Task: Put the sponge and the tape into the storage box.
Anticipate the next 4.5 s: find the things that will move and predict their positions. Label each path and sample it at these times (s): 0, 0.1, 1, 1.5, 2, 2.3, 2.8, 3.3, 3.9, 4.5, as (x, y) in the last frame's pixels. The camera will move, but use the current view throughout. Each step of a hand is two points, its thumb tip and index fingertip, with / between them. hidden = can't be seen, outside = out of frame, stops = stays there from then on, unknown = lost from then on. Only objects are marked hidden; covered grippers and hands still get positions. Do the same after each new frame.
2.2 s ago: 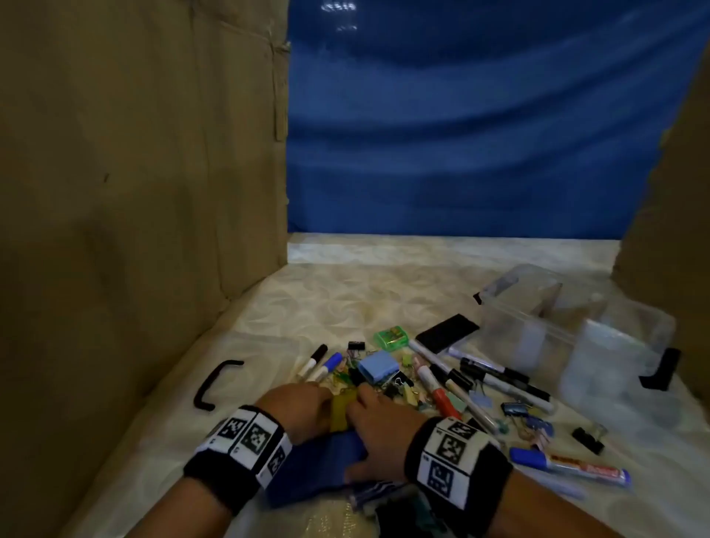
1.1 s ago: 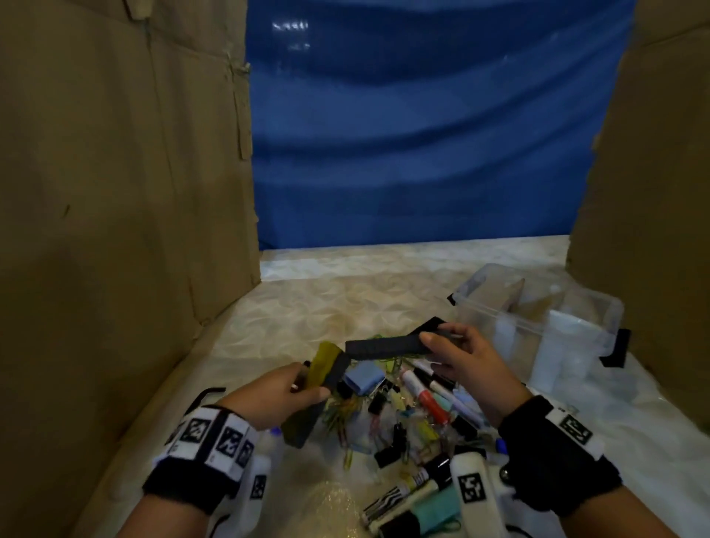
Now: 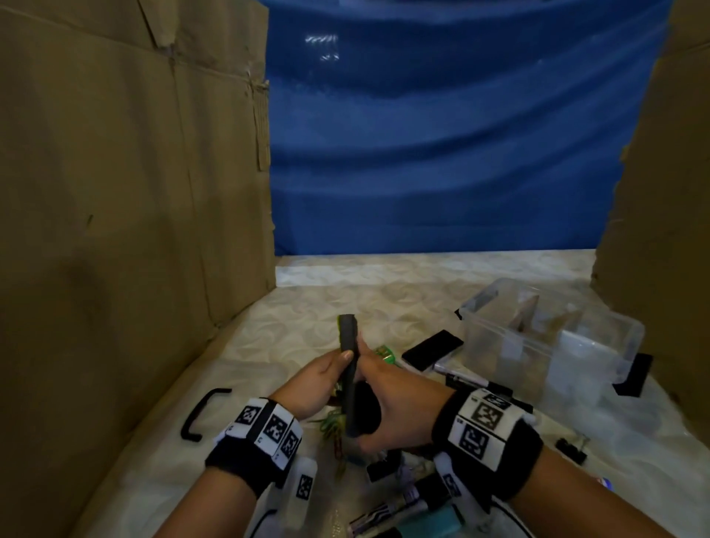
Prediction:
yellow and grey sponge eraser: (348, 364) (348, 365) (333, 360) (337, 363) (337, 361) (336, 358) (343, 358) (337, 372) (331, 387) (338, 366)
blue and grey sponge eraser: (364, 408) (372, 424) (385, 439) (378, 420) (372, 405) (374, 418) (373, 414) (399, 372) (350, 380) (353, 363)
left hand: (352, 347)/(368, 353) (352, 347)/(364, 358) (332, 349)/(331, 329) (334, 355)/(339, 337) (334, 351)/(341, 335) (332, 350)/(341, 333) (340, 345)/(346, 329) (340, 372)/(342, 344) (354, 374)/(346, 335) (349, 340)/(342, 303)
right hand: (352, 444)/(344, 370) (362, 457)/(347, 380) (379, 475)/(362, 406) (368, 454)/(361, 387) (360, 438)/(344, 350) (363, 453)/(360, 391) (362, 445)/(368, 390) (379, 360)/(383, 332) (333, 353)/(341, 321) (332, 345)/(348, 303)

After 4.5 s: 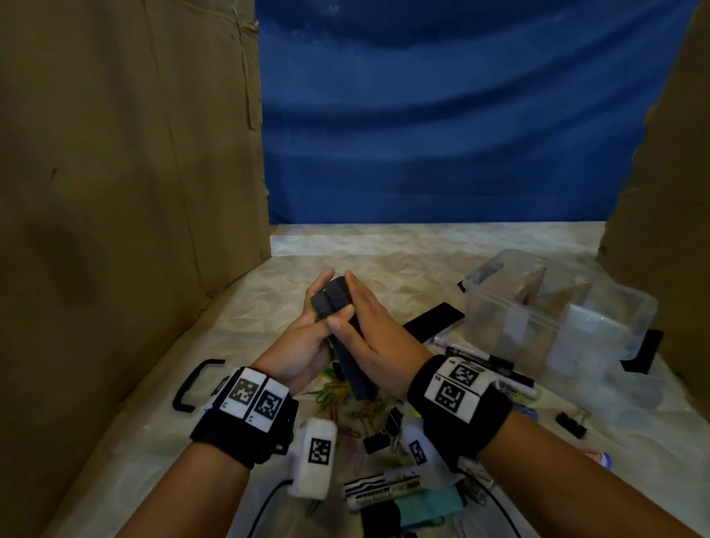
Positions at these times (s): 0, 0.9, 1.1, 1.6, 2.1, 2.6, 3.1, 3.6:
yellow and grey sponge eraser: (335, 338) (327, 348) (340, 352) (466, 291) (514, 292) (494, 259) (463, 246) (452, 215)
blue and grey sponge eraser: (352, 336) (345, 341) (358, 346) (497, 279) (550, 281) (524, 251) (481, 246) (467, 212)
thin black and white eraser: (433, 322) (433, 322) (433, 322) (433, 322) (450, 314) (439, 261) (452, 247) (459, 241)
left hand: (347, 312)/(340, 272) (345, 322)/(336, 289) (361, 329)/(351, 294) (418, 263)/(418, 261) (431, 331)/(425, 330) (435, 250)/(430, 231) (463, 245)/(460, 224) (489, 198)/(467, 189)
right hand: (329, 317)/(347, 273) (377, 402)/(388, 406) (360, 378)/(359, 324) (459, 296)/(480, 273) (508, 279)/(522, 267) (492, 256)/(511, 243) (451, 260)/(479, 233) (455, 263)/(474, 213)

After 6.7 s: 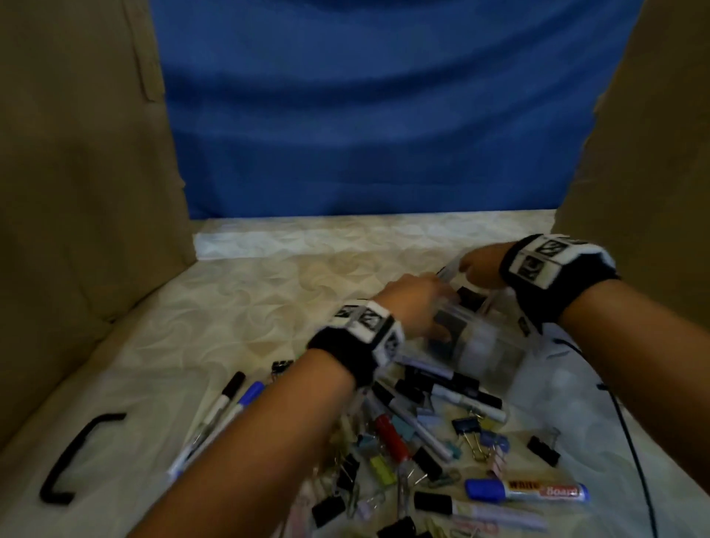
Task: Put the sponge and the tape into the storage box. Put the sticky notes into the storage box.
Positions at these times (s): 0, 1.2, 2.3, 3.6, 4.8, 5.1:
small green box: hidden (325, 320) hidden (452, 326) stops
small light blue box: hidden (314, 382) (323, 338) (479, 253) (467, 297) (472, 297)
left hand: (449, 340)/(454, 305) (311, 399)/(305, 384) (326, 350)/(328, 324) (482, 265)/(471, 250) (469, 294)/(459, 290) (465, 297)/(455, 286)
right hand: (470, 274)/(466, 268) (316, 342)/(323, 315) (451, 317)/(444, 292) (478, 252)/(483, 245) (479, 289)/(485, 284) (456, 267)/(456, 252)

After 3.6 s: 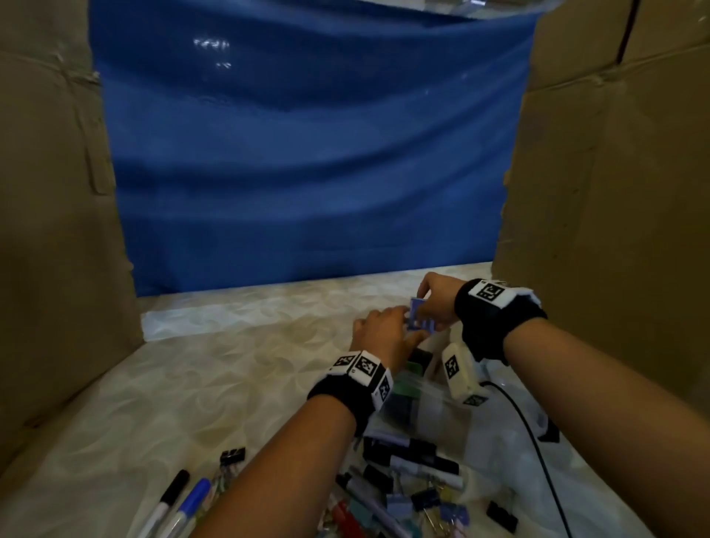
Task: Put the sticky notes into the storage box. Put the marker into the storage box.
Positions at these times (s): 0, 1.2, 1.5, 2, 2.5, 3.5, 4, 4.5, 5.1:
small light blue box: (419, 315) (420, 354) stops
pair of slim markers with blue and black caps: (174, 507) (174, 507) (174, 507) (174, 507) (188, 507) (175, 513) (234, 484) (275, 480) (456, 351)
white marker with black cap: (372, 502) (372, 502) (372, 502) (372, 502) (366, 476) (417, 344) hidden hidden hidden
left hand: (422, 327)/(413, 312) (414, 356)/(408, 351) (409, 360)/(401, 349) (185, 467)/(186, 473) (188, 510)/(171, 498) (193, 481)/(176, 493) (257, 449)/(249, 459) (287, 485)/(292, 462) (462, 357)/(442, 359)
right hand: (418, 315)/(422, 308) (429, 346)/(435, 340) (400, 330)/(401, 314) (364, 477)/(372, 489) (353, 479)/(356, 446) (433, 352)/(422, 341) (448, 363)/(453, 338) (456, 340)/(453, 332) (494, 375)/(524, 352)

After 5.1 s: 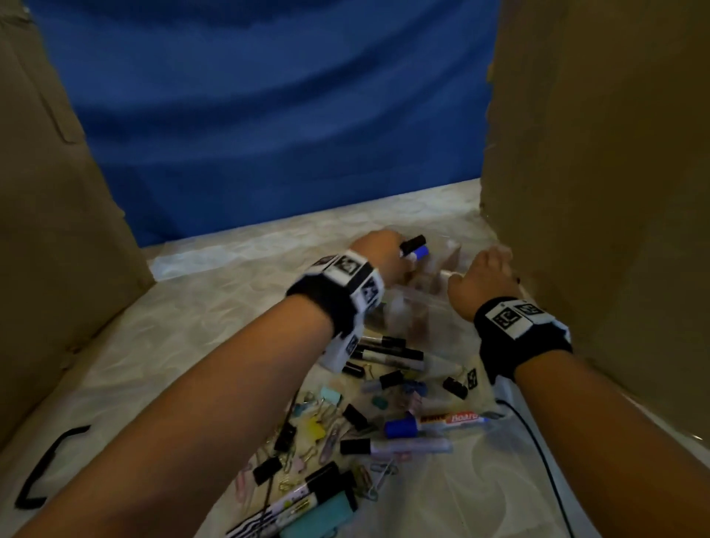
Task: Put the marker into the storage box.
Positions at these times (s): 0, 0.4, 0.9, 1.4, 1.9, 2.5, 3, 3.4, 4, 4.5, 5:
thick blue-capped whiteboard marker: (436, 423) (436, 423) (436, 423) (422, 425) (403, 401) (393, 412) (422, 235) (417, 259) hidden hidden hidden
pale lilac marker with black cap: (395, 446) (395, 446) (395, 446) (395, 446) (395, 446) (396, 426) (425, 260) (443, 275) hidden hidden hidden
slim white marker with black cap: (351, 368) (351, 368) (351, 368) (336, 361) (353, 360) (375, 357) (363, 358) (332, 351) (326, 348) (358, 308) (427, 253)
white marker with black label: (387, 358) (387, 358) (387, 358) (387, 358) (387, 358) (387, 358) (378, 361) (349, 350) (342, 344) (370, 297) hidden
left hand: (415, 257)/(400, 262) (417, 274)/(414, 274) (353, 316)/(356, 309) (305, 365)/(326, 355) (332, 346)/(326, 334) (359, 358)/(361, 349) (342, 360)/(344, 354) (308, 355)/(317, 349) (301, 353)/(305, 351) (338, 321)/(327, 332) (421, 260)/(407, 259)
right hand: (451, 272)/(486, 250) (450, 271)/(483, 250) (456, 275)/(470, 252) (438, 410)/(434, 403) (410, 403)/(410, 397) (391, 436)/(396, 414) (437, 231)/(439, 227) (438, 252)/(441, 256) (433, 233)/(411, 244) (469, 276)/(483, 260) (471, 277)/(484, 257)

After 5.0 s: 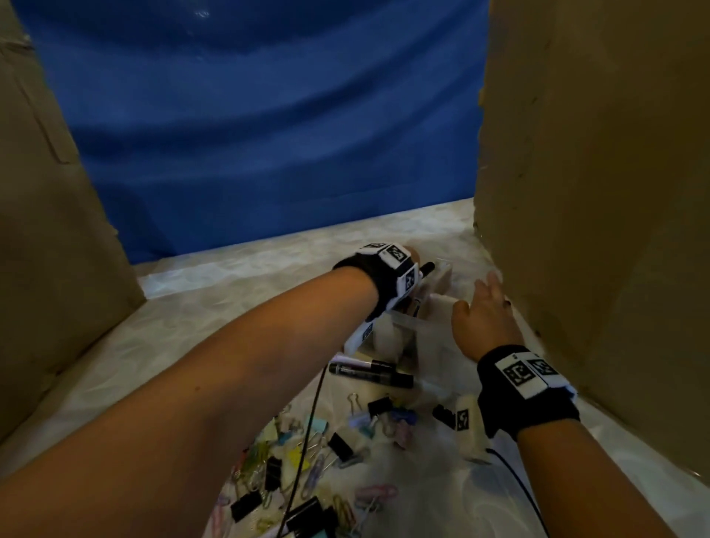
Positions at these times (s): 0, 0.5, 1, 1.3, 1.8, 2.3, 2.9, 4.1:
black marker: (372, 375) (372, 375) (372, 375) (373, 375) (387, 277) (421, 277) hidden hidden
slim white printed marker with black cap: (364, 363) (364, 363) (364, 363) (356, 357) (343, 346) (311, 339) (303, 338) (416, 308)
left hand: (412, 282)/(399, 280) (374, 272)/(371, 280) (343, 359)/(357, 349) (360, 368)/(358, 364) (344, 344)/(336, 346) (310, 347)/(310, 348) (300, 341)/(305, 317) (418, 309)/(418, 290)
right hand: (463, 300)/(477, 279) (466, 300)/(473, 279) (375, 356)/(372, 349) (392, 383)/(392, 373) (410, 261)/(408, 267) (418, 231)/(426, 244) (445, 240)/(454, 256) (466, 302)/(476, 278)

